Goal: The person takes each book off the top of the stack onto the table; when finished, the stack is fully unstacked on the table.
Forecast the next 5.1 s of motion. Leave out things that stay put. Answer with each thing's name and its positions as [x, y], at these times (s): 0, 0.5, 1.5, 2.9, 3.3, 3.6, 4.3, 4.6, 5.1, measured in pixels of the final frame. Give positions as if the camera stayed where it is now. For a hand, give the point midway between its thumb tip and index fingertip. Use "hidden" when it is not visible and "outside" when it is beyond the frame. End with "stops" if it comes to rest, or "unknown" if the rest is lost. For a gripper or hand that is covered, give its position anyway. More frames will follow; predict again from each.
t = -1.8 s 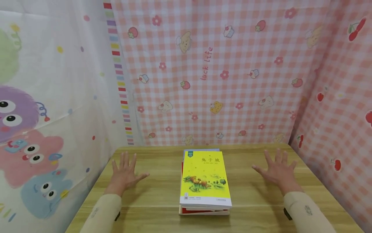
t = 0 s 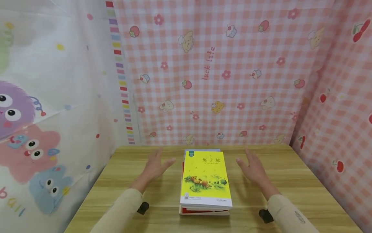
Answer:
yellow book: [205, 178] [205, 178] [205, 178] [196, 179] [183, 173] [168, 159] [162, 163] [166, 161] [167, 163]
left hand: [168, 151] [173, 153] [184, 170] [177, 174] [165, 169] [150, 160] [147, 162] [151, 160] [156, 156]
right hand: [239, 151] [231, 155] [224, 167] [220, 172] stops

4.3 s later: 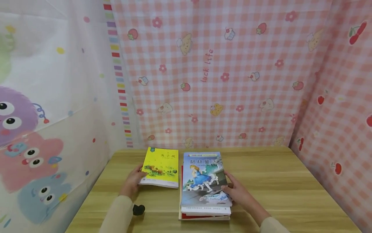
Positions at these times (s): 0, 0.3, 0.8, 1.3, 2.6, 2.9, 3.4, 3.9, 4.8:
blue fairy-tale book with a girl on the cover: [205, 181] [205, 181] [205, 181] [205, 181] [199, 183] [194, 185] [180, 176] [143, 164] [126, 170]
left hand: [145, 165] [150, 164] [155, 159] [162, 161] [180, 183] [175, 181] [161, 175] [128, 170] [108, 172]

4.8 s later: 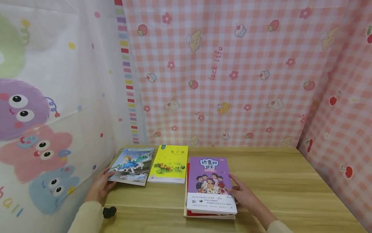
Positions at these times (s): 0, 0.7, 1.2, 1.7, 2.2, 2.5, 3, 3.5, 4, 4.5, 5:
purple book with a white band: [210, 184] [210, 184] [210, 184] [210, 184] [210, 184] [210, 184] [219, 191] [213, 187] [200, 187] [193, 183] [175, 178]
left hand: [114, 167] [120, 160] [143, 156] [163, 159] [178, 168] [186, 175] [192, 180] [187, 177] [178, 177] [172, 175] [156, 172]

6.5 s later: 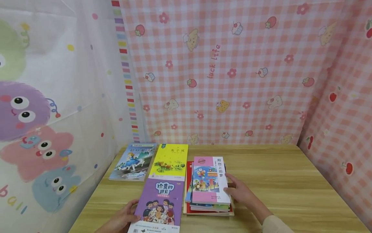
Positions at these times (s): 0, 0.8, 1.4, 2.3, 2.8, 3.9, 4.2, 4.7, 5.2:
pink and white book with a colorful city picture: [209, 180] [209, 180] [209, 180] [201, 178] [194, 176] [161, 179] [149, 181] [133, 190] [121, 199]
left hand: [143, 204] [156, 177] [186, 169] [190, 169] [182, 167] [151, 170] [141, 171] [125, 179] [115, 188]

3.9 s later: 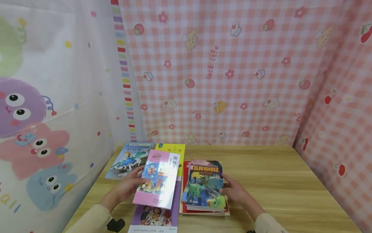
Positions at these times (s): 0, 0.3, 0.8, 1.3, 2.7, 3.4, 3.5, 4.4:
pink and white book with a colorful city picture: [158, 179] [146, 180] [130, 189] [117, 199] [113, 206] stops
left hand: [148, 169] [137, 171] [121, 178] [111, 188] [132, 173] [172, 170] [176, 171] [189, 180]

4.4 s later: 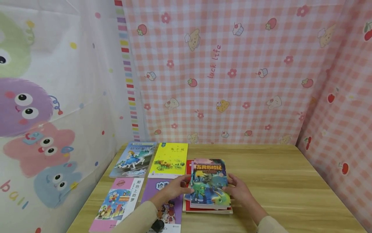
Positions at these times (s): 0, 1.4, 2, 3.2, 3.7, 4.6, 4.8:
dark adventure book with green creatures: [210, 183] [221, 181] [236, 167] [247, 162] stops
right hand: [223, 177] [231, 174] [245, 162] [260, 154] [247, 157] [221, 182] [221, 183]

